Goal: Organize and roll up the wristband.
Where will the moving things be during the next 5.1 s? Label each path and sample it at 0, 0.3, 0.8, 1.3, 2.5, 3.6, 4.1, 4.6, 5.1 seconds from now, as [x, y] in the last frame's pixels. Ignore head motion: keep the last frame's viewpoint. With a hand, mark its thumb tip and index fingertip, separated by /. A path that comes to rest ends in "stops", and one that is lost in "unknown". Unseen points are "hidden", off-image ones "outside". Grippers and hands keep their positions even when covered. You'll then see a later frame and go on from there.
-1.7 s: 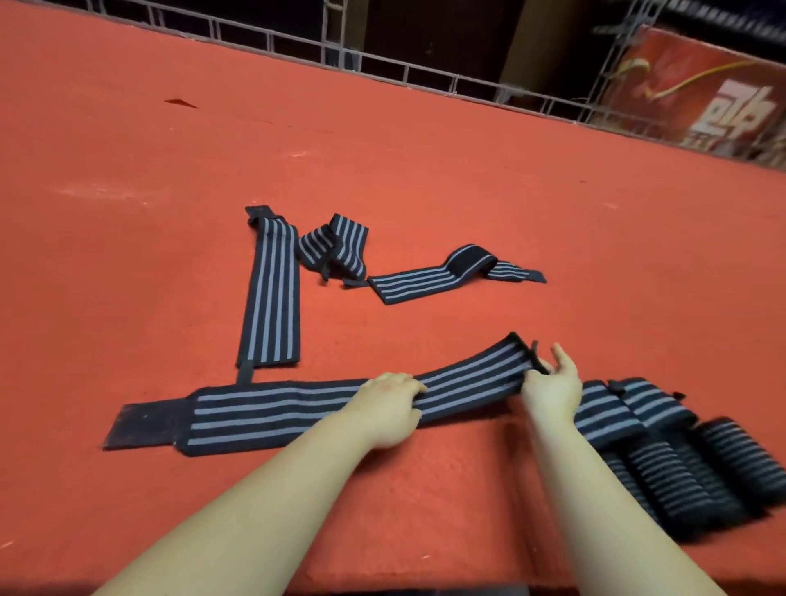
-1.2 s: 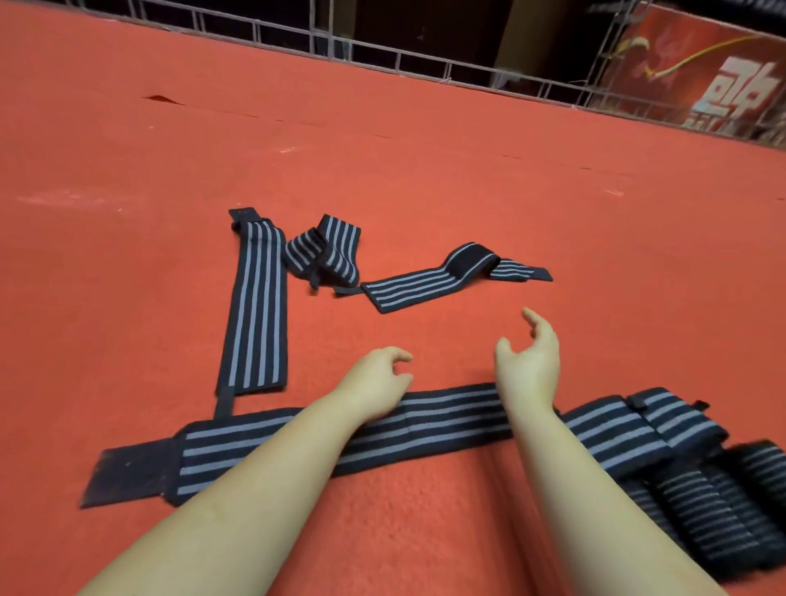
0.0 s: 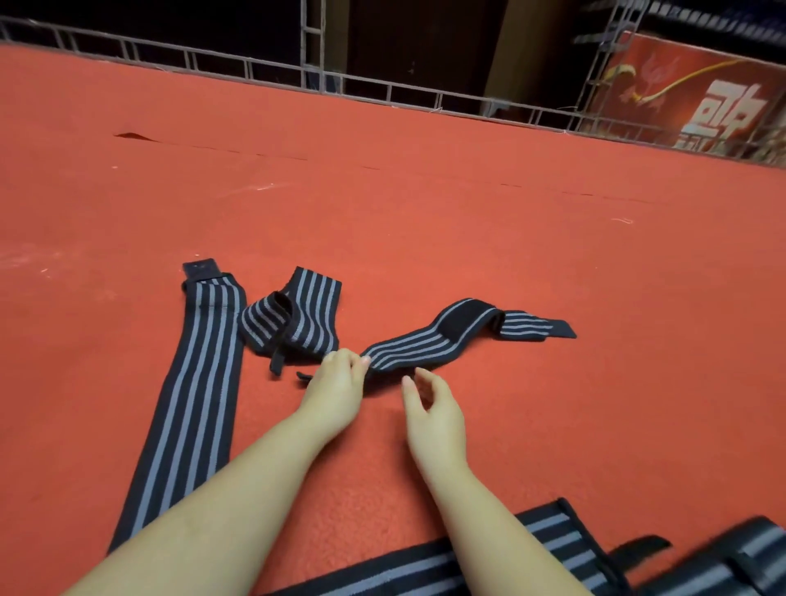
black wrist wrap with grey stripes: [454, 327] [482, 352] [587, 431] [534, 526] outside outside outside outside outside
left hand: [365, 355]/[363, 369] [406, 406]/[402, 431] [466, 332]/[496, 379] [422, 448]/[465, 457] outside [46, 567]/[96, 542] outside outside outside
right hand: [404, 378]/[413, 366] [420, 365]/[409, 366] [469, 364]/[444, 348] [540, 420]/[434, 429] unknown

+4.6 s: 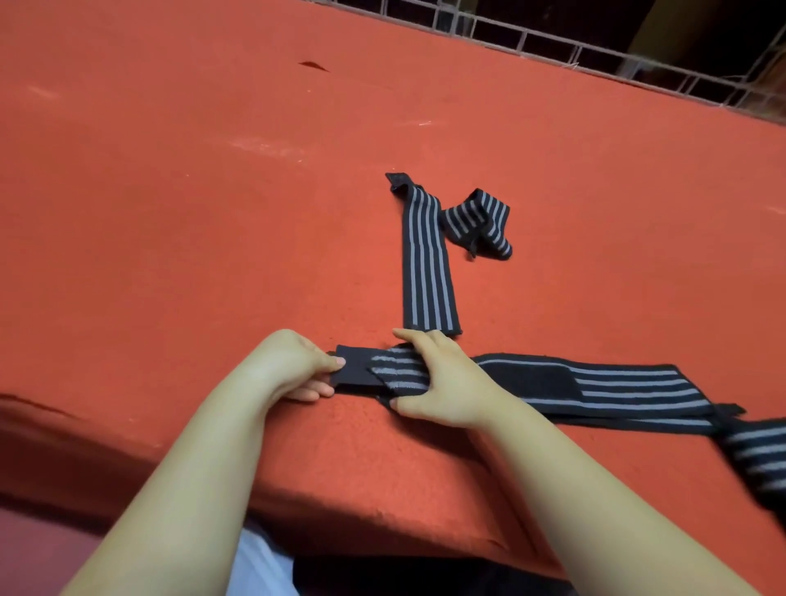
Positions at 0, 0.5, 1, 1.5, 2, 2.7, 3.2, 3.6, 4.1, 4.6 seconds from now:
black wrist wrap with grey stripes: [559, 420] [559, 420] [559, 420] [559, 420] [559, 420] [559, 420] [559, 420] [487, 426] [461, 431] [476, 412]
black wrist wrap with grey stripes: [528, 381] [521, 384] [521, 385] [532, 387] [523, 382] [497, 384] [474, 381] [458, 385] [467, 396] [492, 403]
left hand: [343, 363]/[336, 370] [330, 366]/[324, 373] [332, 370]/[326, 377] [388, 351]/[364, 361] [437, 351]/[433, 342] [616, 422]/[607, 373] [566, 378]/[549, 365] [539, 402]/[509, 353] [485, 376]/[444, 359] [492, 455]/[469, 361]
right hand: [389, 401]/[392, 325] [371, 405]/[377, 335] [374, 408]/[377, 341] [406, 398]/[414, 336] [589, 418]/[613, 385] [695, 398]/[703, 370] [634, 416]/[618, 399] [532, 433]/[545, 374] [537, 376]/[588, 395] [476, 444]/[479, 358]

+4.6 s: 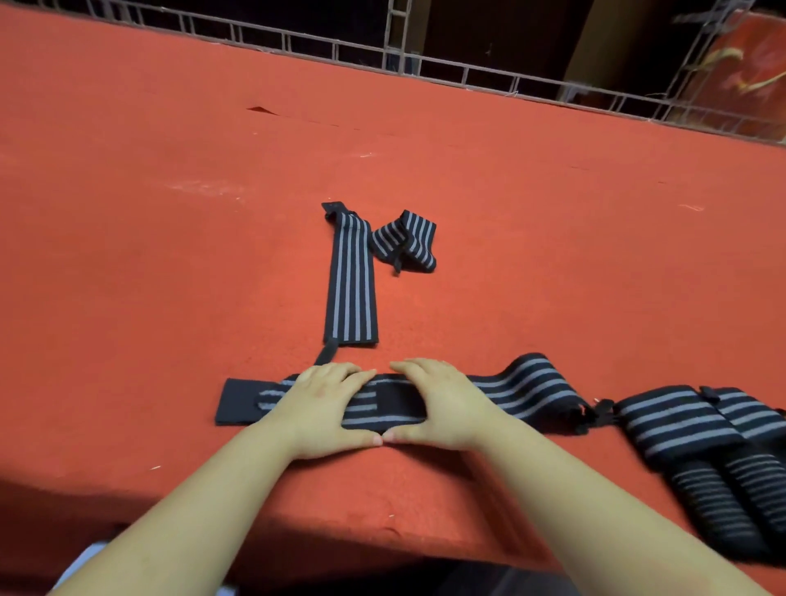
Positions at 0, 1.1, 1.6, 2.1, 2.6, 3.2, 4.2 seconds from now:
black wrist wrap with grey stripes: [399, 401] [358, 348] [483, 282] [523, 321] [515, 326] stops
black wrist wrap with grey stripes: [352, 278] [352, 278] [352, 278] [352, 278] [352, 278] [373, 287] [456, 354]
left hand: [389, 446]/[380, 364] [199, 317]/[204, 306] [324, 309]/[354, 293] [423, 334]/[447, 310] [343, 305]/[320, 288] [378, 308]/[399, 296] [359, 277]/[368, 266]
right hand: [379, 439]/[389, 361] [454, 355]/[441, 352] [619, 248]/[606, 241] [611, 312]/[606, 309] [425, 314]/[414, 301] [394, 270]/[382, 281] [509, 299]/[513, 278]

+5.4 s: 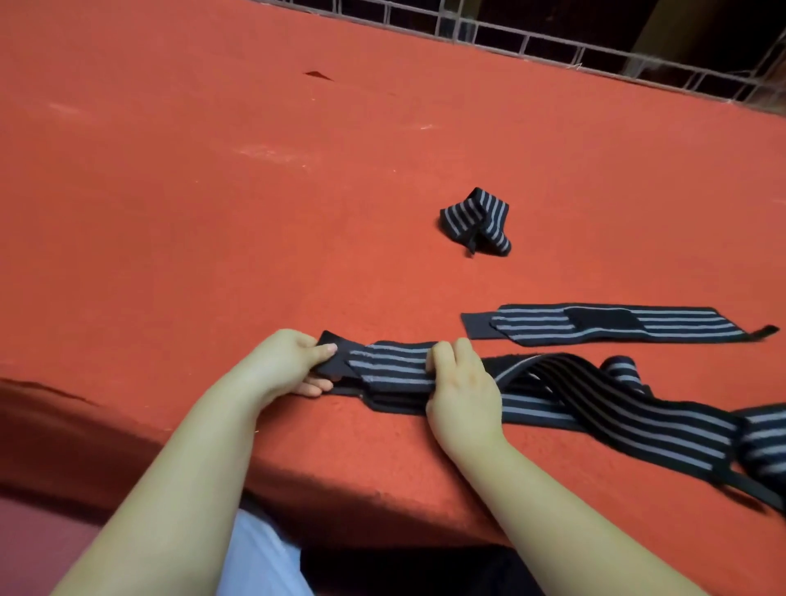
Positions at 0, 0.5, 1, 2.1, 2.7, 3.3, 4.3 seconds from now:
black wrist wrap with grey stripes: [522, 408] [522, 408] [522, 408] [522, 408] [522, 408] [522, 408] [541, 401]
black wrist wrap with grey stripes: [522, 369] [517, 377] [515, 376] [512, 376] [518, 385] [499, 391] [505, 388]
left hand: [336, 344]/[342, 361] [326, 365]/[320, 368] [316, 368]/[307, 372] [385, 364]/[381, 333] [399, 373]/[416, 335] [608, 434]/[574, 364] [600, 439]/[560, 350]
right hand: [451, 383]/[436, 371] [454, 410]/[440, 383] [451, 409]/[435, 383] [493, 404]/[522, 404] [693, 371]/[685, 393] [669, 405]/[619, 434] [661, 364]/[657, 359]

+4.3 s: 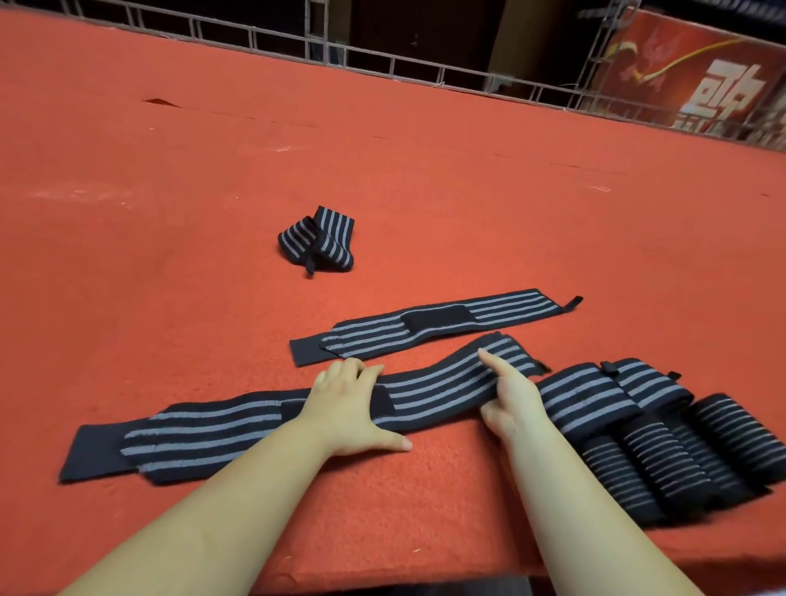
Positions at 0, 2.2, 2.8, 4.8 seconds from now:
black wrist wrap with grey stripes: [344, 420] [377, 422] [413, 201] [373, 161]
black wrist wrap with grey stripes: [338, 409] [356, 389] [415, 192] [385, 147]
left hand: [415, 442]/[385, 358] [267, 309]/[279, 315] outside outside
right hand: [469, 353]/[469, 348] [316, 290]/[322, 316] outside outside

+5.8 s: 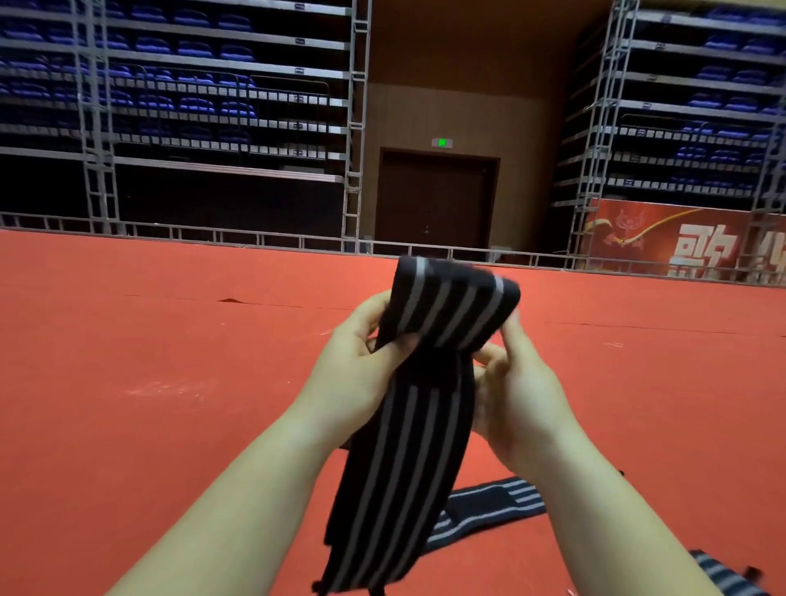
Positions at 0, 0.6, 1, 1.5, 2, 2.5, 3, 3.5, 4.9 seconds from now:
black wrist wrap with grey stripes: [424, 381] [437, 390] [444, 396] [434, 419] [417, 398] [409, 573] outside [478, 562] [583, 540]
black wrist wrap with grey stripes: [427, 372] [438, 381] [444, 387] [437, 410] [417, 389] [411, 565] outside [478, 555] [582, 535]
left hand: [422, 333]/[434, 302] [436, 320]/[419, 283] [433, 328]/[434, 310] [390, 371]/[431, 343] [399, 333]/[402, 315] [402, 569]/[401, 526] outside [470, 548]/[460, 521] [366, 518]/[346, 508]
right hand: [495, 300]/[426, 338] [452, 333]/[487, 281] [463, 341]/[442, 343] [452, 355]/[422, 357] [404, 381]/[454, 299] [408, 590]/[406, 522] outside [471, 566]/[472, 523] [433, 540]/[432, 503]

